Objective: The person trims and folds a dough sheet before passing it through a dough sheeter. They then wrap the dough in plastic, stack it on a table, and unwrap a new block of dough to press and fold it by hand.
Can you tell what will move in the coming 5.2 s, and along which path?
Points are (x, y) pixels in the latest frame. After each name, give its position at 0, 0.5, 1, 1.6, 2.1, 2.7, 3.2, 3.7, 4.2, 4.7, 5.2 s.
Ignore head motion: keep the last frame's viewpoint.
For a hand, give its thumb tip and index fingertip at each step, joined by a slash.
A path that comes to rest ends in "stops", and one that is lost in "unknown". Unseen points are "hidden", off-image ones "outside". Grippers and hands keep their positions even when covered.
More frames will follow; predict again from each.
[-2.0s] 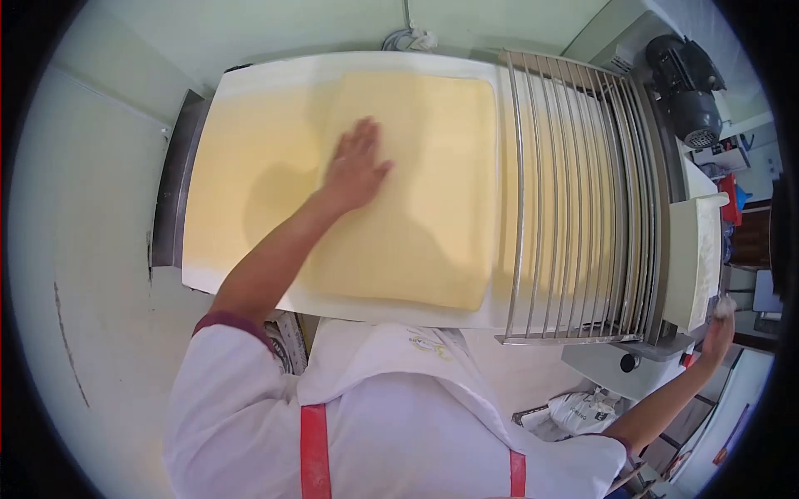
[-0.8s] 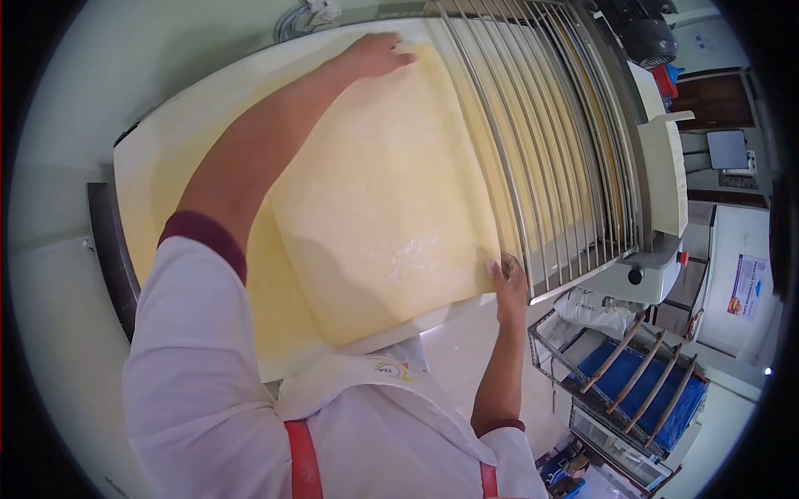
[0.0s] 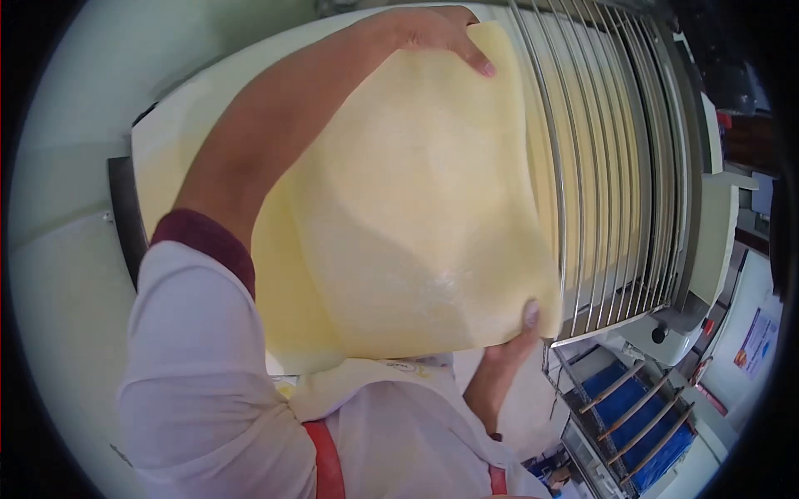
pale yellow dough sheet: (418, 206) (254, 175) (351, 255) (327, 250) (356, 236) (414, 227) (374, 231) (470, 231) stops
gray metal sheeter adjustment lever: hidden hidden hidden hidden hidden hidden hidden (641, 338) (640, 340) (656, 353) (656, 352)
left hand: (493, 78)/(483, 46) (102, 298)/(75, 253) (361, 324)/(346, 288) (297, 315)/(260, 286) (300, 309)/(264, 280) (505, 251)/(492, 210) (505, 132)/(479, 98) (566, 393)/(553, 395) (648, 339)/(641, 338) (660, 352)/(659, 343) (657, 352)/(658, 343)
right hand: (531, 301)/(532, 276) (627, 286)/(650, 247) (447, 287)/(447, 256) (339, 298)/(329, 259) (477, 274)/(505, 244) (603, 409)/(642, 360) (713, 285)/(710, 274) (710, 281)/(701, 276) (711, 289)/(702, 284) (707, 292)/(701, 282) (692, 348)/(695, 353)

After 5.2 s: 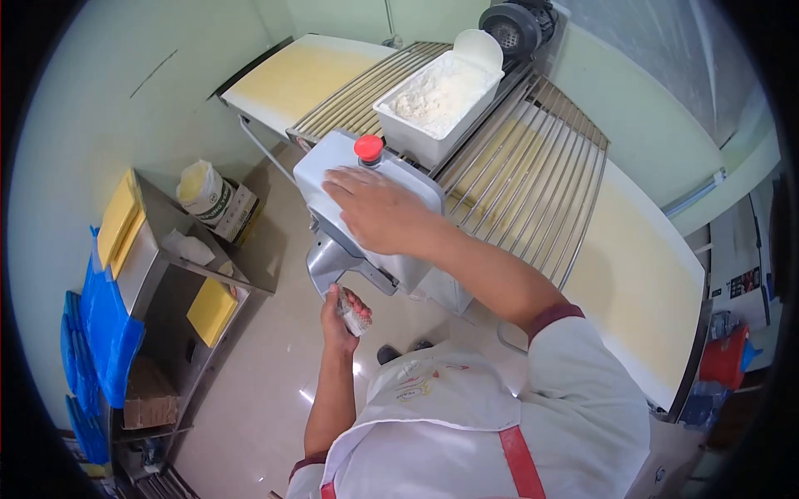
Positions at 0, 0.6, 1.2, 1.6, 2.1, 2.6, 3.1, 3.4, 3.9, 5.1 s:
left hand: (330, 283)/(349, 301) (340, 284)/(355, 299) (338, 286)/(345, 290) (345, 283)/(347, 290) (343, 281)/(346, 290) (351, 286)/(350, 287) (345, 285)/(342, 281) (342, 274)/(341, 276) (338, 272)/(336, 276) (343, 280)/(337, 281)
right hand: (345, 214)/(331, 183) (296, 168)/(314, 161) (287, 189)/(290, 162) (346, 234)/(325, 193) (429, 202)/(430, 177) (445, 187)/(448, 181) (379, 217)/(383, 183) (352, 217)/(333, 188) (333, 207)/(319, 176) (292, 169)/(317, 160)

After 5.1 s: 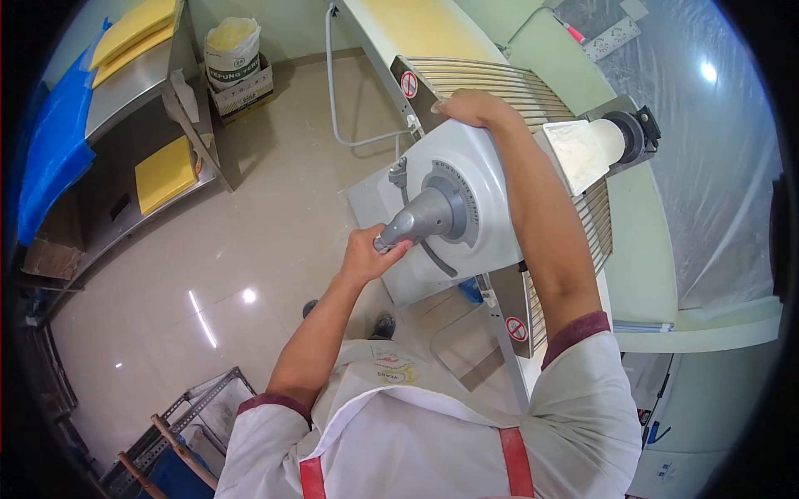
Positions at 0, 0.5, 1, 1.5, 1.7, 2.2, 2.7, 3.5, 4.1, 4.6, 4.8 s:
pale yellow dough sheet: (615, 266) (615, 266) (615, 266) (545, 244) (444, 38) stops
gray metal sheeter adjustment lever: (397, 231) (397, 227) (386, 218) (381, 217) (404, 228) (391, 224) (395, 229) stops
left hand: (407, 246)/(394, 241) (407, 243)/(398, 236) (390, 231)/(380, 230) (383, 227)/(374, 228) (408, 233)/(396, 236) (401, 232)/(389, 234) (409, 245)/(400, 238) (404, 241)/(391, 237) (397, 250)/(392, 232) (395, 27)/(398, 24) (427, 46)/(432, 41)
right hand: (434, 109)/(451, 117) (432, 97)/(444, 94) (579, 350)/(587, 352) (542, 296)/(556, 277) (526, 320)/(531, 297) (538, 268)/(549, 250) (558, 235)/(541, 231) (554, 239)/(539, 226) (555, 220)/(559, 206) (562, 217)/(558, 205) (564, 266)/(557, 256)

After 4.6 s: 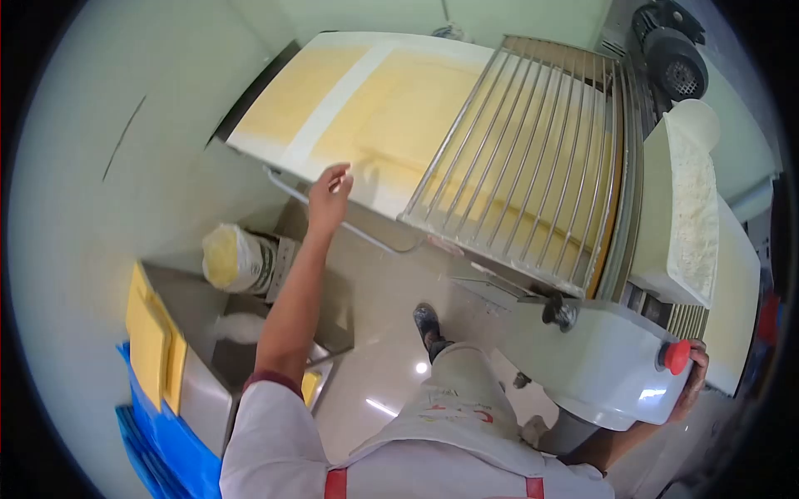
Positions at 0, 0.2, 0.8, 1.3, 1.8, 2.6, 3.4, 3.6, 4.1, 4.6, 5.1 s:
left hand: (349, 177)/(347, 166) (398, 137)/(394, 122) (345, 223)/(346, 213) (354, 372)/(358, 367) (559, 424)/(551, 423) (557, 423)/(544, 424) (553, 428)/(538, 420) (513, 437)/(497, 419) (324, 396)/(321, 391) (296, 251)/(297, 249) (354, 142)/(359, 121)
right hand: (695, 377)/(692, 354) (701, 375)/(695, 353) (703, 369)/(696, 341) (697, 359)/(685, 338) (597, 423)/(604, 397) (555, 364)/(537, 330) (541, 368)/(542, 327) (541, 378)/(554, 343) (551, 361)/(557, 334) (613, 360)/(631, 355) (620, 368)/(632, 367)

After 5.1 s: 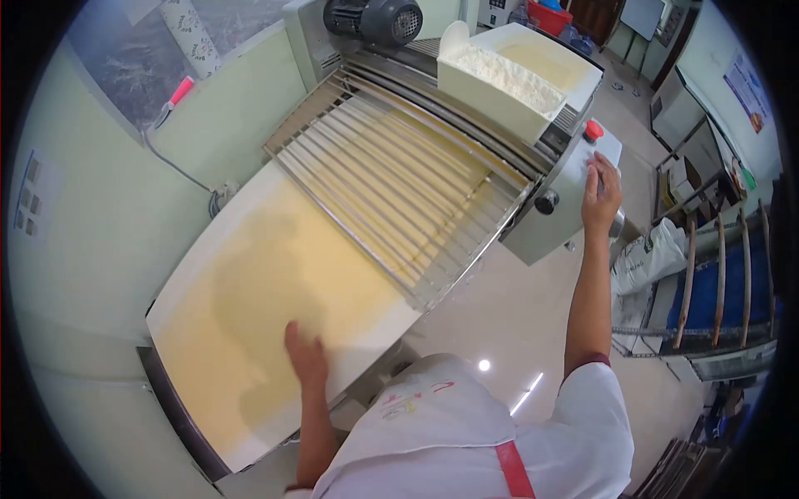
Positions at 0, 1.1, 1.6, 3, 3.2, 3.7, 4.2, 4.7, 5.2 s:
pale yellow dough sheet: (343, 243) (295, 291) (247, 311) (254, 334) (259, 333) (233, 337) (277, 322) (246, 343) (253, 338)
left hand: (315, 337)/(292, 323) (200, 344)/(211, 345) (131, 303)/(135, 311) (212, 291)/(207, 278) (217, 282)/(217, 282) (174, 271)/(174, 283) (226, 264)/(225, 270) (162, 339)/(156, 331) (191, 312)/(187, 299)
right hand: (593, 170)/(594, 162) (238, 402)/(228, 386) (209, 394)/(201, 376) (255, 382)/(250, 351) (250, 367)/(260, 351) (214, 381)/(217, 367) (268, 365)/(271, 342) (269, 374)/(271, 351) (270, 368)/(273, 348)

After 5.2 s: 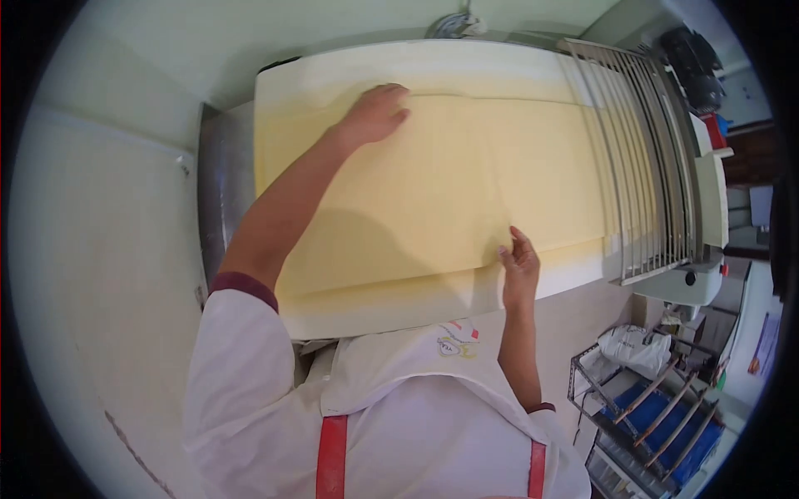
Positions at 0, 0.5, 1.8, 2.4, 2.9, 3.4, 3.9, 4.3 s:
pale yellow dough sheet: (437, 187) (487, 183) (433, 186) (511, 183) (558, 175) (520, 177) (423, 176) (381, 191)
left hand: (404, 110)/(404, 92) (496, 111)/(472, 107) (295, 151)/(281, 124) (469, 183)/(463, 141) (584, 118)/(575, 109) (595, 118)/(579, 105) (452, 53)/(439, 66) (442, 88)/(432, 86)
right hand: (501, 249)/(511, 229) (488, 235)/(497, 224) (501, 256)/(505, 238) (584, 230)/(609, 232) (598, 230)/(606, 222) (613, 225)/(619, 217) (449, 276)/(466, 250) (458, 250)/(478, 230)

